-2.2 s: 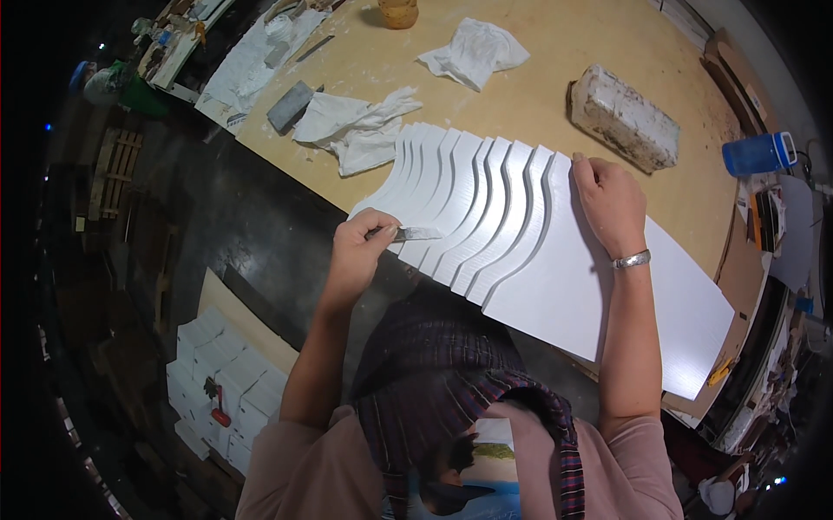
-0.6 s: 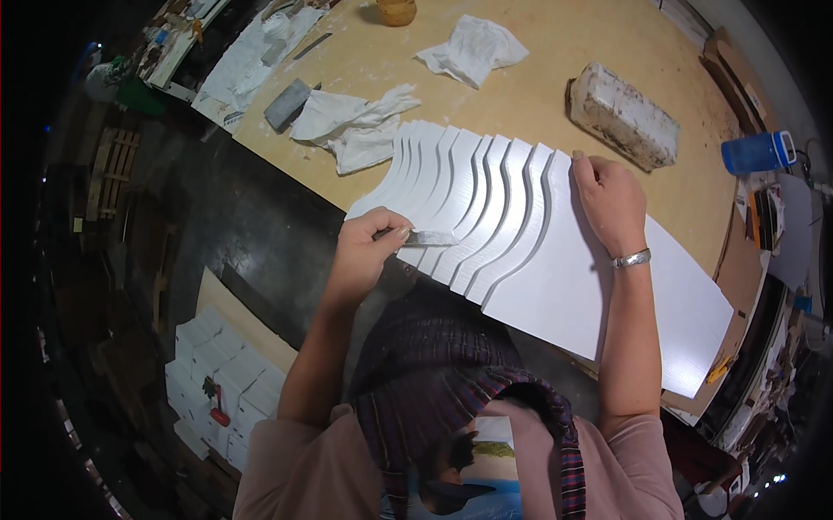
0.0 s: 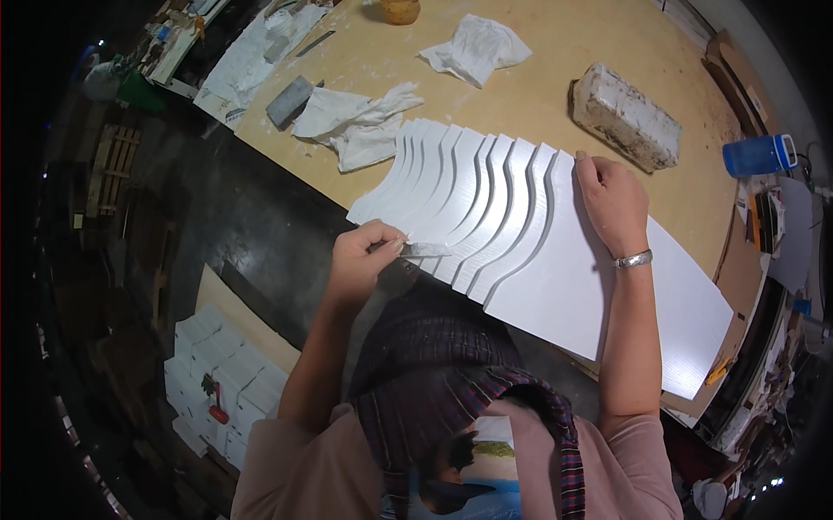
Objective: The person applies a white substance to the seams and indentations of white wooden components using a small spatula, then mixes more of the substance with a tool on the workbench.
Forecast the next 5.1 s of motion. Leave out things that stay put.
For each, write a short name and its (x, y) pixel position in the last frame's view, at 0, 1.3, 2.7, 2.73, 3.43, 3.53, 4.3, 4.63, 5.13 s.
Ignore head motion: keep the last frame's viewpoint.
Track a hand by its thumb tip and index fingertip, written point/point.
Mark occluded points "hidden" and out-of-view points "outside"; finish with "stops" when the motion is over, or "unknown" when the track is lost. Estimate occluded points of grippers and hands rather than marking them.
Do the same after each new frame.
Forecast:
small metal spatula: (419, 250) hidden hidden hidden hidden hidden (395, 204) (416, 174) (425, 147)
left hand: (398, 245)/(402, 244) (414, 160)/(417, 168) (464, 155)/(454, 156) (463, 157)/(453, 158) (381, 150)/(385, 149) (382, 170)/(387, 166) (379, 201)/(382, 202) (397, 177)/(399, 182) (412, 152)/(412, 160)
right hand: (584, 155)/(591, 187) (571, 152)/(569, 171) (607, 198)/(625, 202) (607, 197)/(625, 201) (610, 192)/(624, 194) (619, 218)/(634, 222) (619, 181)/(628, 191) (572, 140)/(578, 179) (570, 138)/(573, 178)

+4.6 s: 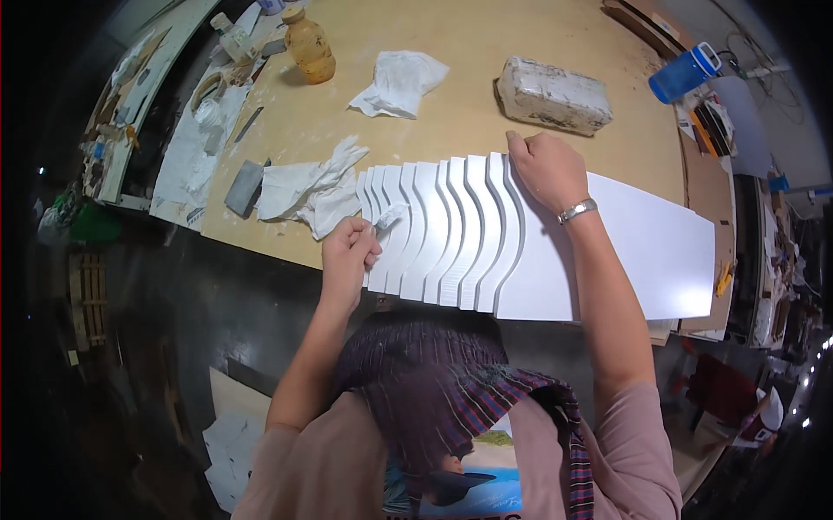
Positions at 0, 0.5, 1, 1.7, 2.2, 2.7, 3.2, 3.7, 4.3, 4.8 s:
small metal spatula: (388, 220) (388, 192) (381, 200) (384, 184) (384, 189) (385, 179) (382, 199) (382, 196) stops
left hand: (373, 228)/(375, 232) (377, 201)/(379, 208) (370, 206)/(371, 213) (373, 187)/(375, 195) (373, 191)/(375, 198) (374, 186)/(376, 193) (371, 208)/(373, 214) (371, 202)/(372, 210) (374, 194)/(375, 203) (375, 196)/(377, 204)

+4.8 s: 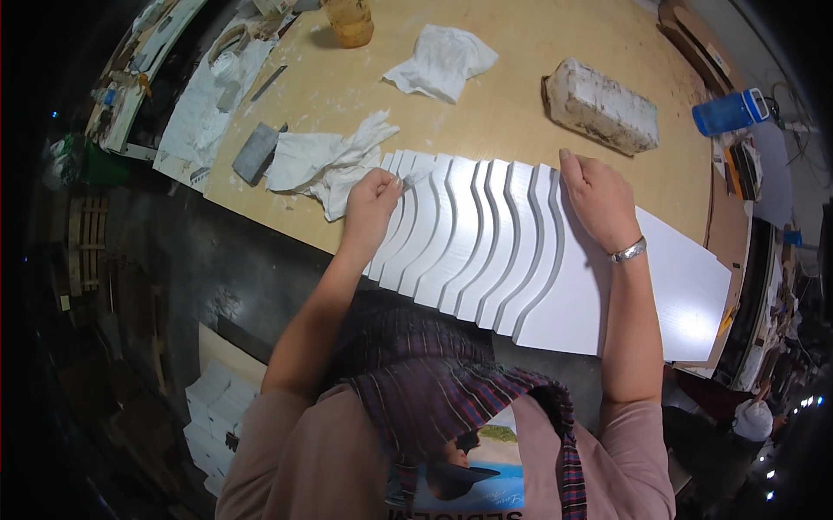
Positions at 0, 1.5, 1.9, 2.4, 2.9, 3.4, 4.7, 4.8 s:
small metal spatula: (411, 179) (401, 165) (400, 161) (401, 162) (402, 157) (406, 181) (408, 187) (411, 196)
left hand: (399, 181)/(399, 191) (388, 168)/(390, 155) (390, 167)/(392, 155) (392, 169)/(395, 158) (393, 164)/(396, 155) (388, 178)/(389, 191) (392, 193)/(391, 209) (393, 195)/(393, 211)

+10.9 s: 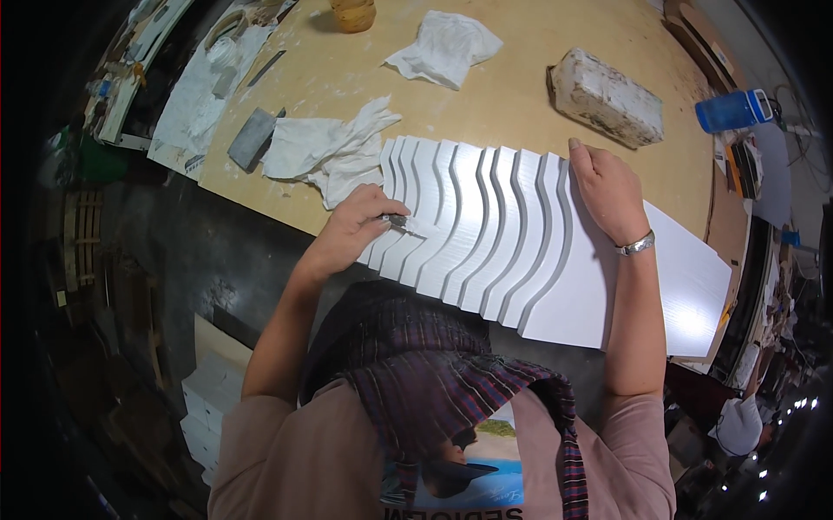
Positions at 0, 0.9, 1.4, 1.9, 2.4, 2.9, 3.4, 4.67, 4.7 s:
small metal spatula: (409, 224) (411, 195) (408, 183) (401, 198) (402, 234) (389, 244) (375, 261) (374, 281) (375, 281)
left hand: (383, 226)/(400, 212) (387, 205)/(405, 188) (385, 196)/(402, 178) (375, 208)/(393, 192) (373, 235)/(393, 224) (362, 244)/(382, 233) (353, 263)/(371, 251) (363, 298)/(367, 276) (364, 298)/(368, 277)

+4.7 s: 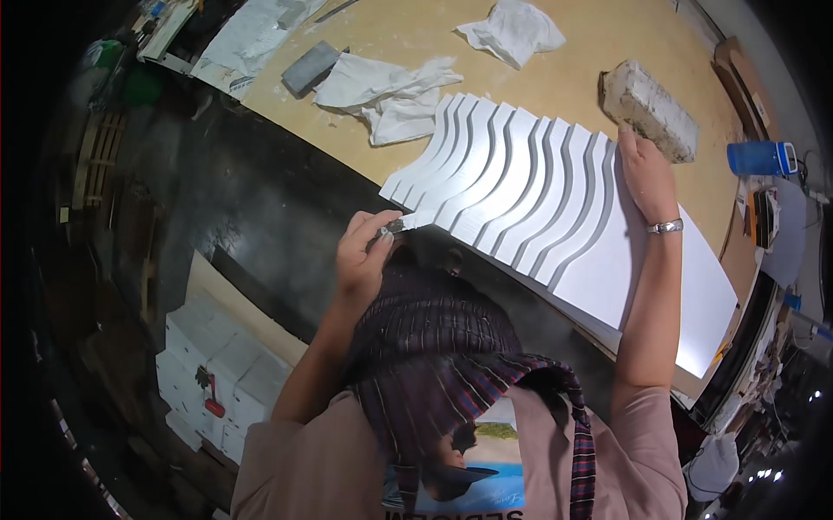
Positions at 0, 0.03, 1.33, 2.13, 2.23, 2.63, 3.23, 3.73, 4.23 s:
small metal spatula: (405, 224) (405, 223) (414, 214) (412, 209) (413, 219) (405, 222) (418, 232) (392, 208) (394, 210)
left hand: (390, 238)/(399, 217) (390, 239)/(400, 218) (398, 227)/(405, 207) (397, 225)/(405, 203) (394, 232)/(404, 211) (390, 236)/(399, 217) (401, 246)/(409, 226) (378, 220)/(388, 204) (380, 220)/(389, 205)

